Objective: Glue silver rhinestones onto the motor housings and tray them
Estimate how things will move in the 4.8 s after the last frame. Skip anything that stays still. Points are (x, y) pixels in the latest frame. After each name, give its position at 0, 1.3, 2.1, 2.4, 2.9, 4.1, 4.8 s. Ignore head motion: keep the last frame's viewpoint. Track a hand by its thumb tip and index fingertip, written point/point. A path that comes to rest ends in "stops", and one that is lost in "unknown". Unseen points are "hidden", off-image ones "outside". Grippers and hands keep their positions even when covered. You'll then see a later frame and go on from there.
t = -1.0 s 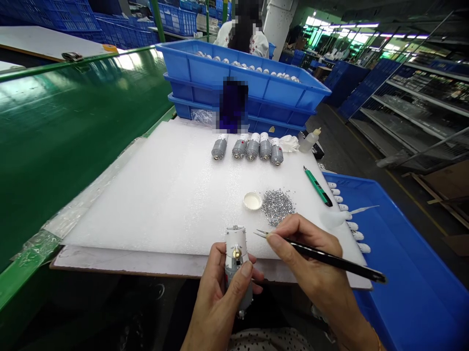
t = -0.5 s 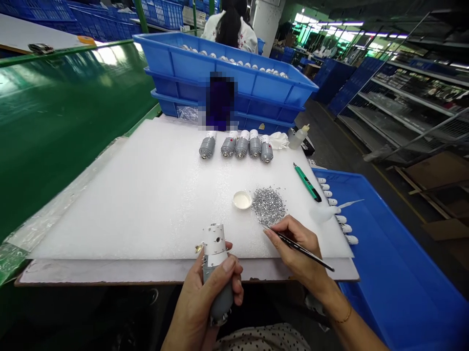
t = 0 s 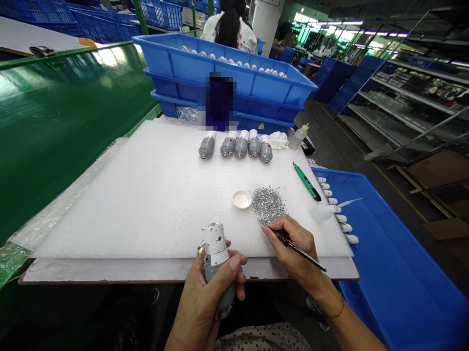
grey and white motor housing: (219, 268) (219, 266) (218, 266) (216, 270) (216, 269) (229, 271) (228, 272)
black tweezers: (295, 248) (300, 294) (297, 248) (285, 212) (264, 196) (293, 249) (291, 248)
left hand: (240, 249)/(231, 245) (234, 251)/(230, 245) (227, 244)/(239, 250) (217, 247)/(230, 243) (214, 247)/(227, 245) (236, 251)/(238, 243) (235, 252)/(239, 245)
right hand: (267, 228)/(271, 238) (258, 269)/(257, 276) (259, 242)/(269, 257) (252, 208)/(263, 220) (242, 200)/(250, 208) (249, 234)/(258, 250) (248, 234)/(257, 250)

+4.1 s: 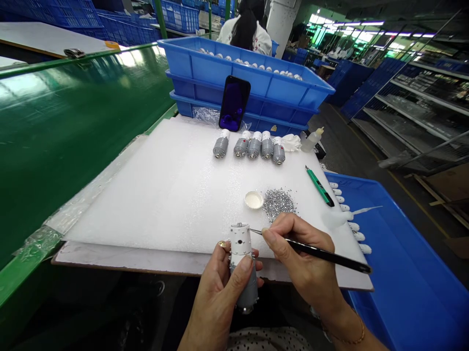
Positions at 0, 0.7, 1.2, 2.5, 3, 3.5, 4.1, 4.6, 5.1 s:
grey and white motor housing: (243, 267) (243, 268) (241, 268) (243, 269) (243, 268) (239, 264) (238, 262) (233, 266) (232, 266)
black tweezers: (311, 251) (309, 249) (306, 252) (316, 265) (314, 265) (310, 265) (309, 264) (323, 246) (303, 237)
left hand: (251, 248)/(251, 241) (251, 249)/(253, 243) (252, 250)/(251, 242) (249, 250)/(251, 245) (250, 251)/(247, 248) (251, 252)/(244, 248) (251, 250)/(244, 250) (235, 244)/(244, 247) (251, 249)/(246, 244)
right hand: (266, 232)/(274, 248) (264, 232)/(273, 249) (263, 235)/(269, 250) (266, 241)/(275, 254) (265, 241)/(272, 256) (266, 239)/(272, 257) (266, 238)/(275, 262) (283, 224)/(288, 235) (276, 223)/(281, 230)

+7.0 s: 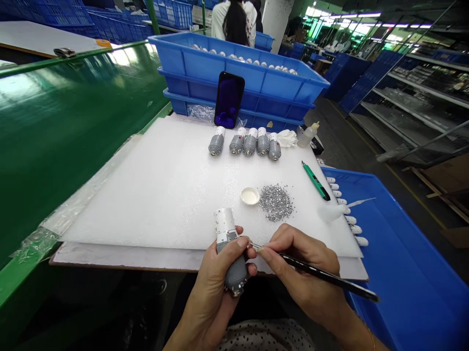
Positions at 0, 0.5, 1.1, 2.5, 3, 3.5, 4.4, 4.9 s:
grey and white motor housing: (230, 252) (227, 233) (196, 248) (220, 255) (220, 254) (224, 259) (221, 262) (234, 259)
black tweezers: (311, 270) (325, 255) (274, 251) (296, 284) (298, 277) (296, 217) (290, 198) (313, 243)
left hand: (247, 238)/(243, 231) (242, 219)/(241, 217) (219, 231)/(210, 228) (238, 237)/(237, 233) (240, 237)/(236, 232) (229, 236)/(243, 242) (217, 236)/(242, 237) (231, 238)/(252, 242)
right hand: (263, 251)/(272, 263) (278, 237)/(286, 248) (246, 239)/(252, 246) (255, 260)/(255, 268) (254, 257)/(259, 266) (262, 212)/(273, 225) (256, 193)/(267, 204) (266, 224)/(274, 243)

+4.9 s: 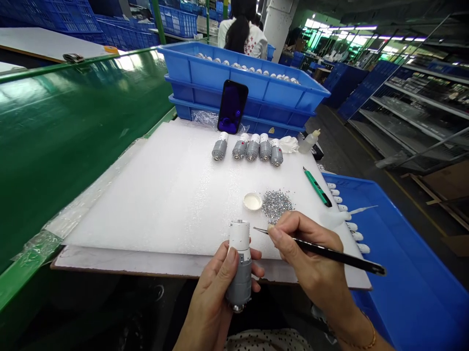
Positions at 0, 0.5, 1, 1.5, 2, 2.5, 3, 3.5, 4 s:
grey and white motor housing: (239, 265) (242, 267) (242, 266) (236, 262) (236, 265) (242, 284) (248, 287) stops
black tweezers: (320, 251) (315, 253) (316, 254) (313, 259) (312, 258) (330, 287) (335, 284) (329, 282) (331, 285)
left hand: (237, 244)/(256, 248) (244, 248)/(255, 247) (246, 249)/(253, 245) (245, 254)/(246, 251) (242, 249)/(247, 246) (236, 247)/(261, 260) (243, 247)/(267, 268) (253, 243)/(264, 272) (254, 244)/(263, 273)
right hand: (272, 230)/(280, 250) (268, 230)/(277, 251) (267, 231)/(276, 251) (267, 234)/(274, 255) (264, 236)/(273, 250) (276, 259)/(282, 261) (275, 265)/(283, 267) (272, 265)/(278, 268) (270, 268)/(277, 275)

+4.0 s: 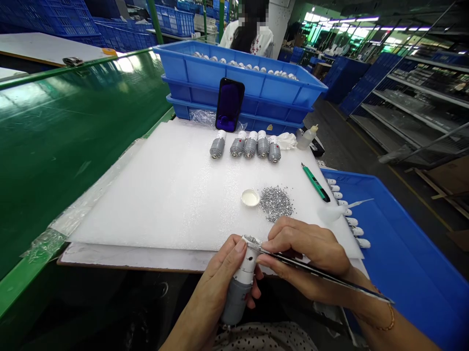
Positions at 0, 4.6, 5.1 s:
grey and white motor housing: (241, 279) (369, 248) hidden
right hand: (262, 259)/(268, 266) (361, 240)/(357, 243) unknown

